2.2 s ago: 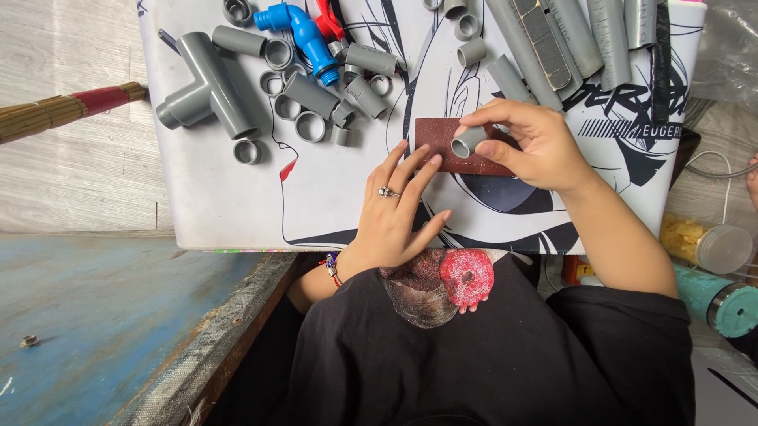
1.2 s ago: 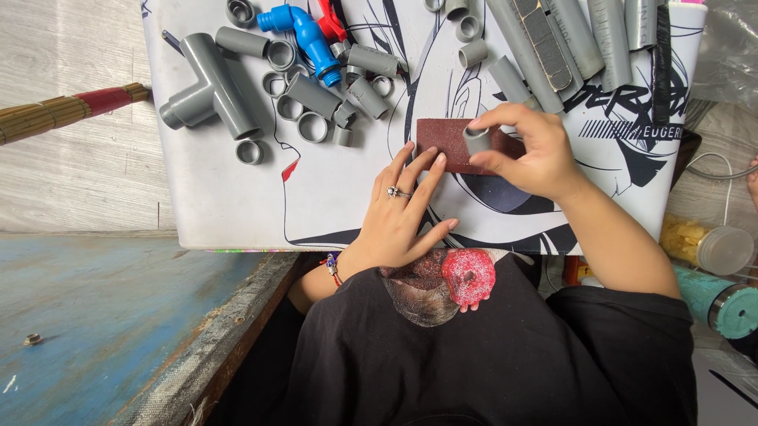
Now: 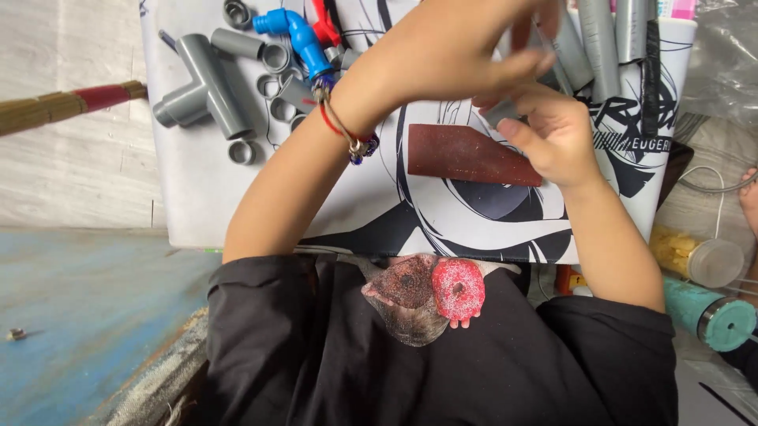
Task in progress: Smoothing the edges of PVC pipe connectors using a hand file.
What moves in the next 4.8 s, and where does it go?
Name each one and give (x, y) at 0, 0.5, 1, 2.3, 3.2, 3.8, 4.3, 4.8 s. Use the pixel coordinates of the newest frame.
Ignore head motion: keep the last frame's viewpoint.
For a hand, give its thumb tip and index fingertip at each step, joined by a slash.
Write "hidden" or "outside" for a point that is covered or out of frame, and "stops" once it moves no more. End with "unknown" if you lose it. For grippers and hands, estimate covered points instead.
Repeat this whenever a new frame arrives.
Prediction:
short grey PVC connector: (499, 114) (485, 122) (455, 147) (443, 162) (516, 93) (490, 61) (514, 38) (527, 36)
long flat black hand file: (525, 46) (525, 46) (525, 46) (525, 46) (525, 46) (525, 46) (564, 38) (519, 81)
left hand: (521, 79)/(525, 54) (457, 121)/(462, 124) (437, 121)/(444, 121) (438, 129)/(445, 118) (519, 122)/(484, 97) (492, 84)/(434, 73) (508, 73)/(479, 65) (538, 35)/(497, 64)
right hand: (500, 121)/(504, 125) (480, 131)/(493, 127) (443, 165)/(462, 155) (437, 168)/(453, 162) (526, 104)/(535, 95) (600, 38)/(616, 13) (576, 38)/(588, 46) (615, 87)/(624, 77)

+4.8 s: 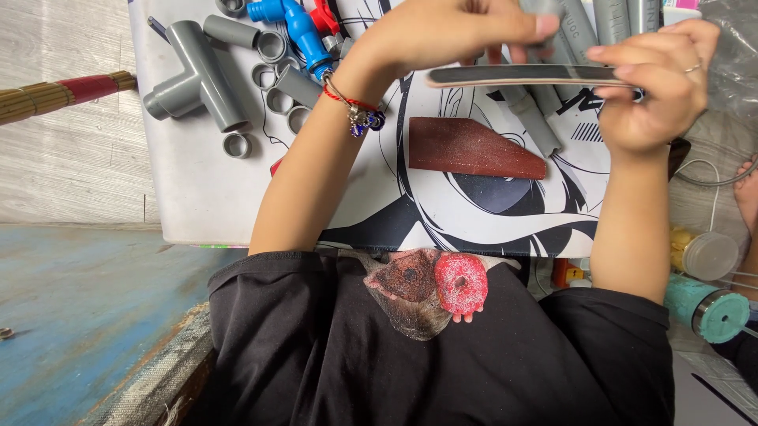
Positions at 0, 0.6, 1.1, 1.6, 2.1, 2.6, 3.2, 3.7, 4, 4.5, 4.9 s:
short grey PVC connector: (540, 28) (540, 39) (537, 48) (527, 49) (532, 43) (533, 44) (535, 31) stops
long flat black hand file: (539, 76) (555, 64) (523, 79) (527, 77) (563, 59) (543, 69) (549, 58) (546, 54) (562, 48) (537, 64) (531, 65)
left hand: (553, 28)/(507, 58) (547, 58)/(474, 64) (537, 67)/(471, 66) (525, 66)/(465, 47) (532, 62)/(467, 41) (530, 63)/(469, 46) (531, 50)/(470, 42) (533, 48)/(473, 51) (534, 43)/(476, 56) (532, 52)/(471, 42) (534, 53)/(473, 47)
right hand: (628, 81)/(635, 71) (621, 62)/(629, 40) (574, 77)/(595, 50) (590, 71)/(606, 47) (637, 51)/(651, 30) (604, 63)/(619, 34) (614, 55)/(627, 37) (607, 63)/(621, 40) (628, 54)/(643, 31) (602, 68)/(616, 47) (593, 74)/(613, 49)

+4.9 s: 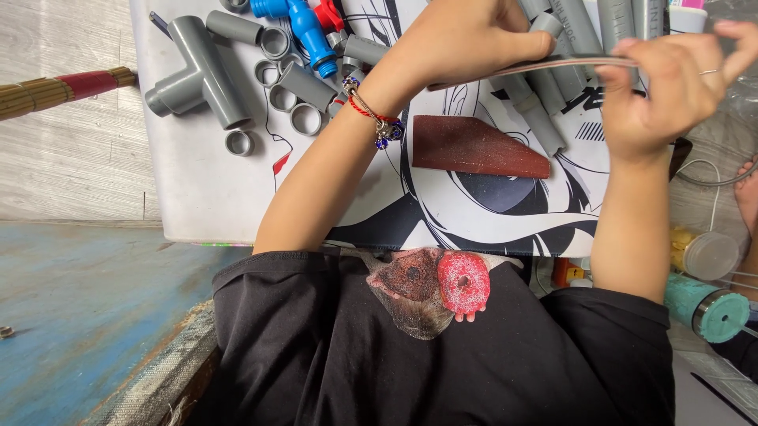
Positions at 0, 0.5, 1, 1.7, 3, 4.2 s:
short grey PVC connector: (545, 27) (556, 25) (546, 8) (547, 11) hidden hidden
long flat black hand file: (540, 64) (578, 54) (605, 29) (601, 31) hidden (564, 42)
left hand: (542, 52)/(480, 45) (555, 41)/(488, 45) (543, 29)/(492, 44) (542, 36)/(481, 39) (522, 3)/(474, 6) (500, 10)/(454, 16)
right hand: (601, 73)/(620, 48) (623, 62)/(642, 44) (670, 44)/(691, 24) (677, 37)/(693, 20) (754, 137)/outside outside

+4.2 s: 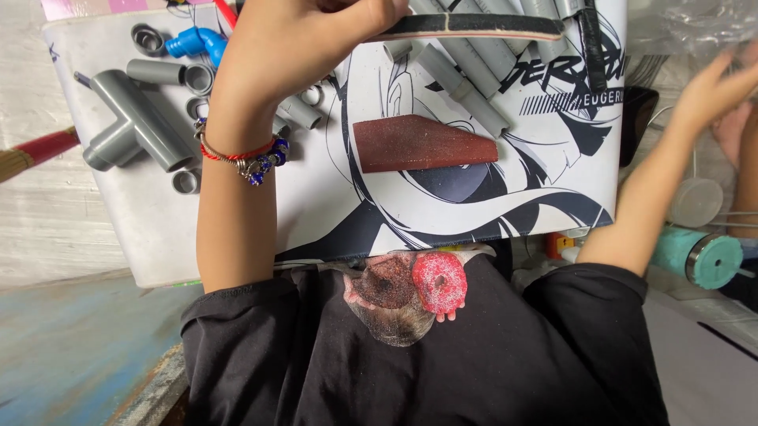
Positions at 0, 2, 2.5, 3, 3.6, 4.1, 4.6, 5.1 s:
short grey PVC connector: hidden (411, 7) outside outside outside (411, 4) (411, 18) (397, 19)
long flat black hand file: (456, 25) (463, 50) (445, 31) (428, 12) outside (447, 18) (418, 56) (430, 44)
left hand: (389, 5)/(339, 20) (414, 24)/(346, 43) (399, 1)/(360, 37) (397, 1)/(355, 46) outside/(388, 8) (415, 24)/(353, 39) (419, 37)/(370, 56) (401, 46)/(341, 58)
right hand: (716, 53)/(743, 53) (552, 45)/(568, 35) unknown

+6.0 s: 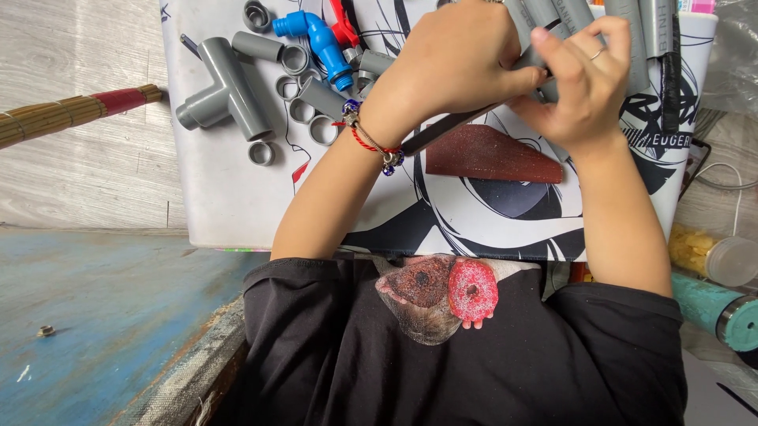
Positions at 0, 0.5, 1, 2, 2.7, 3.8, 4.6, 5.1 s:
short grey PVC connector: (531, 62) (538, 60) (536, 59) (546, 62) (530, 60) (552, 57) (552, 58) (545, 53)
long flat black hand file: (488, 108) (491, 109) (500, 103) (498, 105) (498, 103) (507, 107) (528, 99) (574, 69)
left hand: (524, 75)/(473, 82) (553, 73)/(491, 86) (534, 78)/(475, 83) (557, 79)/(508, 72) (548, 95)/(516, 55) (566, 84)/(553, 47) (568, 91)/(545, 45) (554, 85)/(535, 36)
right hand: (506, 80)/(541, 34) (531, 65)/(547, 36) (530, 76)/(545, 31) (525, 71)/(548, 37) (534, 80)/(549, 40) (541, 83)/(578, 75) (550, 71)/(580, 76) (558, 63)/(583, 39)

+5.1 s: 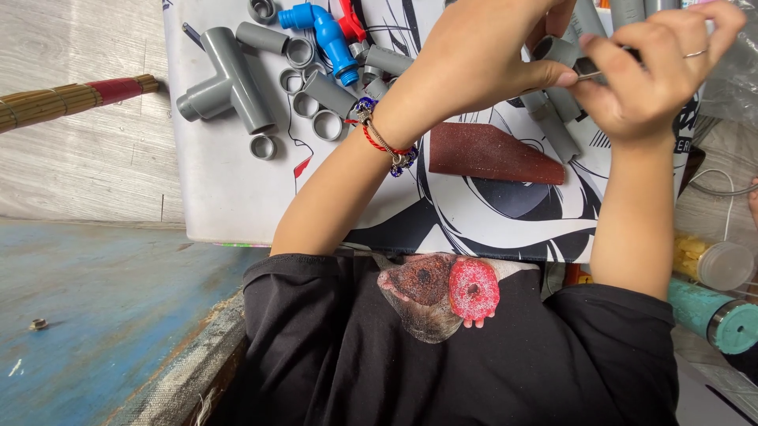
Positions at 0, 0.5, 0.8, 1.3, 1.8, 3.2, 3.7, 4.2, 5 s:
short grey PVC connector: (555, 52) (555, 55) (557, 60) (548, 63) (550, 66) (549, 70) (550, 66) (554, 65) (552, 72)
long flat black hand file: (583, 70) (582, 68) (578, 67) (571, 67) (571, 69) (537, 102) (572, 78) (579, 72) hidden
left hand: (564, 85)/(547, 35) (559, 86)/(542, 41) (557, 88)/(542, 43) (554, 90)/(535, 43) (555, 92)/(537, 46) (534, 93)/(536, 48) (549, 92)/(540, 46) (557, 89)/(544, 44) (546, 90)/(542, 49)
right hand: (568, 63)/(592, 40) (570, 55)/(586, 42) (561, 57)/(582, 52) (588, 43)/(595, 24) (589, 41)/(596, 29) (532, 102)/(581, 79) (553, 82)/(578, 50) (559, 79)/(589, 39) (537, 87)/(583, 78)

